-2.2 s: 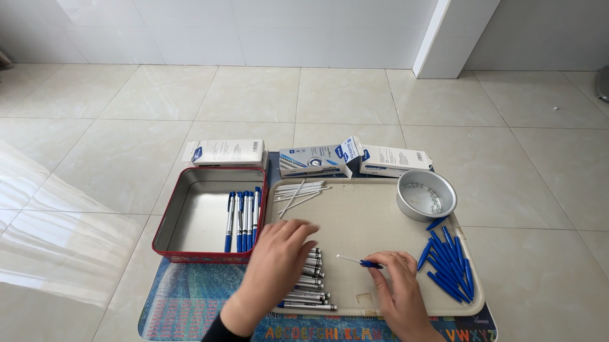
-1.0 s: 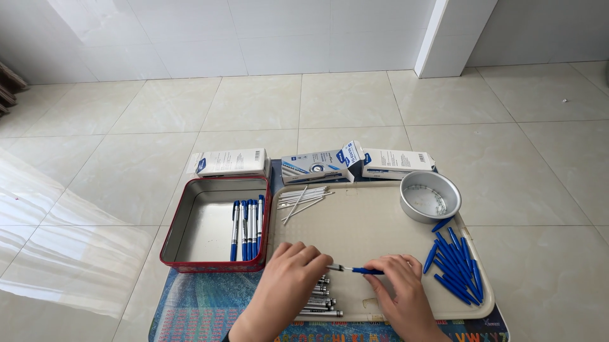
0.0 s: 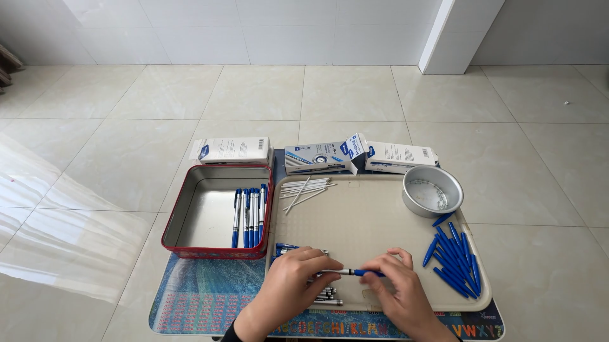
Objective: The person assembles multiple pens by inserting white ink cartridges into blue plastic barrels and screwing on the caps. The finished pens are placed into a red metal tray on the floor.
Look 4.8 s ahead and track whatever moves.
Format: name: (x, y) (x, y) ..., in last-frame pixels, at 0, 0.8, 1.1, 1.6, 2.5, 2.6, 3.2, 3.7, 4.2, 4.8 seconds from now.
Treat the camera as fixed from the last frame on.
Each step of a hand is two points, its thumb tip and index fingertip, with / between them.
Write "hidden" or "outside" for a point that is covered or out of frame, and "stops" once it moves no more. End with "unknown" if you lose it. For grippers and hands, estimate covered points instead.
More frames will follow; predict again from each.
blue pen barrel: (366, 273) (363, 275) (366, 272) (360, 276) (364, 280) (368, 274) (330, 280) (331, 277) stops
silver pen top with blue clip: (331, 272) (334, 272) (329, 271) (333, 274) (348, 279) (340, 264) (284, 241) stops
left hand: (339, 274)/(340, 268) (337, 275)/(339, 270) (336, 274)/(338, 269) (339, 278)/(339, 273) (339, 282)/(340, 280) (345, 273)/(332, 240) (268, 230)/(305, 240) (264, 219)/(309, 211) (261, 221)/(309, 201) (260, 220)/(305, 210)
right hand: (365, 273)/(359, 275) (366, 271)/(355, 274) (361, 280)/(356, 266) (362, 275)/(354, 278) (365, 278)/(360, 295) (370, 272)/(363, 291) (372, 273)/(358, 272) stops

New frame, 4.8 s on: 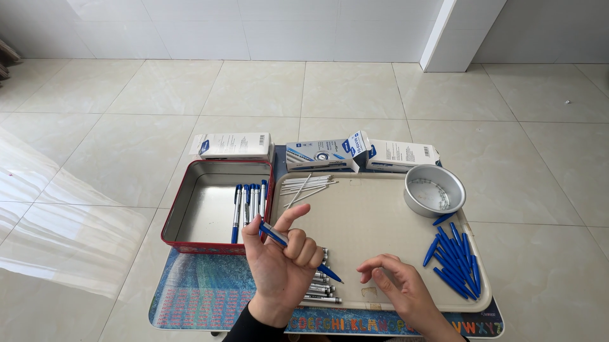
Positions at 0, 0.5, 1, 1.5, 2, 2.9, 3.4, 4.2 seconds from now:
blue pen barrel: (329, 273) (257, 229) (238, 231) (228, 232) stops
silver pen top with blue clip: (280, 238) (233, 185) (231, 189) (231, 201) stops
white ink cartridge: (299, 192) (299, 192) (299, 192) (299, 192) (302, 184) (312, 183) (306, 173) (303, 174)
left hand: (260, 217)/(306, 207) (242, 193)/(251, 181) (227, 211)/(230, 205) (283, 191)/(282, 188) (287, 208)/(287, 197) (293, 210)/(289, 212) (296, 197)/(295, 197) (296, 196)/(298, 194)
right hand: (373, 268)/(357, 274) (373, 266)/(357, 273) (371, 270)/(356, 277) (384, 265)/(381, 262) (427, 186)/(418, 182) (421, 189)/(421, 185) (436, 178)/(426, 180) (427, 188)/(418, 185)

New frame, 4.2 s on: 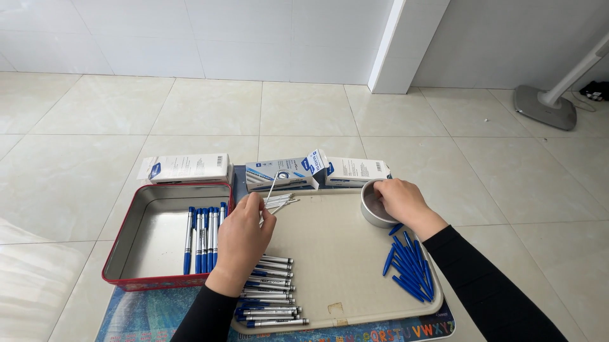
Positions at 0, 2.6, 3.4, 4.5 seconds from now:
white ink cartridge: (270, 191) hidden (332, 282) (325, 247)
blue pen barrel: (407, 289) (404, 276) (369, 282) (349, 260)
silver pen top with blue clip: (272, 258) (272, 258) (272, 258) (290, 248)
right hand: (385, 198)/(377, 196) (400, 281)/(404, 274) (370, 287)/(364, 280) (344, 266)/(339, 256)

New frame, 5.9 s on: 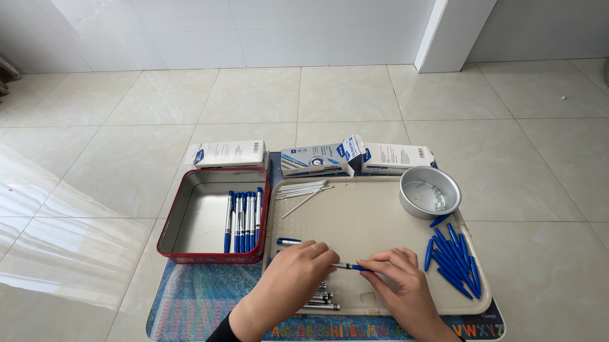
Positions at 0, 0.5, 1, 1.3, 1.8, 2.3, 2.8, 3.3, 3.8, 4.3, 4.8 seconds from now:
blue pen barrel: (363, 268) (373, 277) (366, 276) (367, 275) (369, 274) (368, 274) (362, 277) (379, 278) (329, 267) (327, 271) (320, 270)
silver pen top with blue clip: (337, 265) (333, 274) (331, 275) (331, 275) (332, 274) (332, 273) (341, 276) (338, 270) (272, 258) (268, 257) (264, 249)
left hand: (334, 269)/(334, 267) (339, 277)/(341, 274) (335, 277)/(337, 272) (336, 277)/(338, 272) (336, 275)/(338, 268) (336, 274)/(335, 270) (339, 279)/(331, 278) (296, 251)/(330, 228) (240, 247)/(289, 272) (234, 244)/(301, 234) (220, 244)/(292, 232)
right hand: (361, 276)/(355, 263) (367, 279)/(363, 269) (364, 278)/(357, 273) (365, 274)/(358, 273) (365, 274)/(358, 275) (359, 279)/(355, 273) (357, 279)/(355, 281) (371, 281)/(364, 286) (372, 279)/(361, 262) (375, 274)/(362, 260) (376, 273)/(361, 262)

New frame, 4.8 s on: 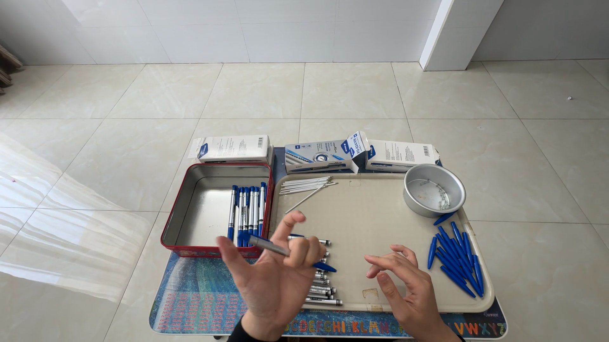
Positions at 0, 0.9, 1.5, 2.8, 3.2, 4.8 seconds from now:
blue pen barrel: (324, 267) hidden hidden (228, 238) stops
silver pen top with blue clip: (267, 245) (204, 187) (235, 196) (232, 207) stops
white ink cartridge: (306, 198) (306, 198) (306, 198) (320, 197) (316, 196) hidden
blue pen barrel: (431, 253) (431, 253) (431, 253) (431, 253) (431, 253) (422, 245)
left hand: (224, 239)/(297, 228) (210, 201)/(227, 191) (232, 210)/(226, 214) (306, 207)/(307, 204) (303, 215)/(304, 192) unknown
right hand: (380, 272)/(365, 259) (380, 270)/(364, 260) (381, 274)/(367, 271) (438, 187)/(432, 189) (423, 199)/(424, 197) (423, 258)/(433, 259)

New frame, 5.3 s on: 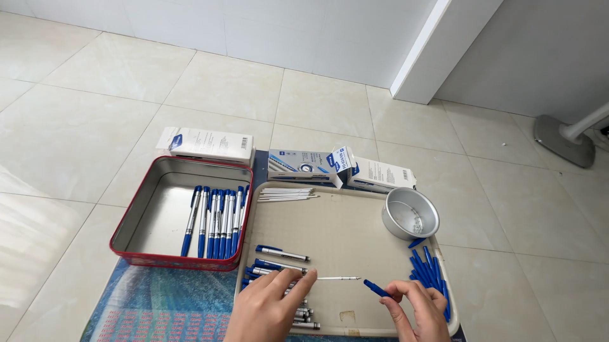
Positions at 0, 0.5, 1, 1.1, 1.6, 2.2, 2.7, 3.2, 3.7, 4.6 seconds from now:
white ink cartridge: (335, 278) (335, 282) (334, 283) (333, 284) (342, 272) (351, 260) (339, 264) hidden hidden hidden
blue pen barrel: (377, 289) (374, 289) (366, 293) (364, 295) (366, 286) (369, 277) (367, 278) (363, 288) (369, 294) (373, 289)
silver pen top with blue clip: (283, 253) (283, 253) (283, 253) (283, 253) (283, 253) (299, 256) (306, 251) (337, 278) stops
left hand: (298, 296)/(315, 269) (300, 302)/(316, 273) (293, 282)/(311, 269) (296, 282)/(313, 269) (331, 303)/(357, 281) (286, 255)/(287, 259) (281, 254)/(300, 249) (329, 278)/(330, 276) (340, 288)/(340, 284) (336, 284)/(336, 280)
right hand: (385, 299)/(384, 295) (382, 299)/(381, 296) (371, 303)/(373, 296) (369, 303)/(372, 298) (353, 296)/(350, 289) (366, 283)/(361, 272) (363, 286)/(360, 272) (356, 296)/(356, 281) (368, 294)/(365, 291) (365, 294)/(358, 290)

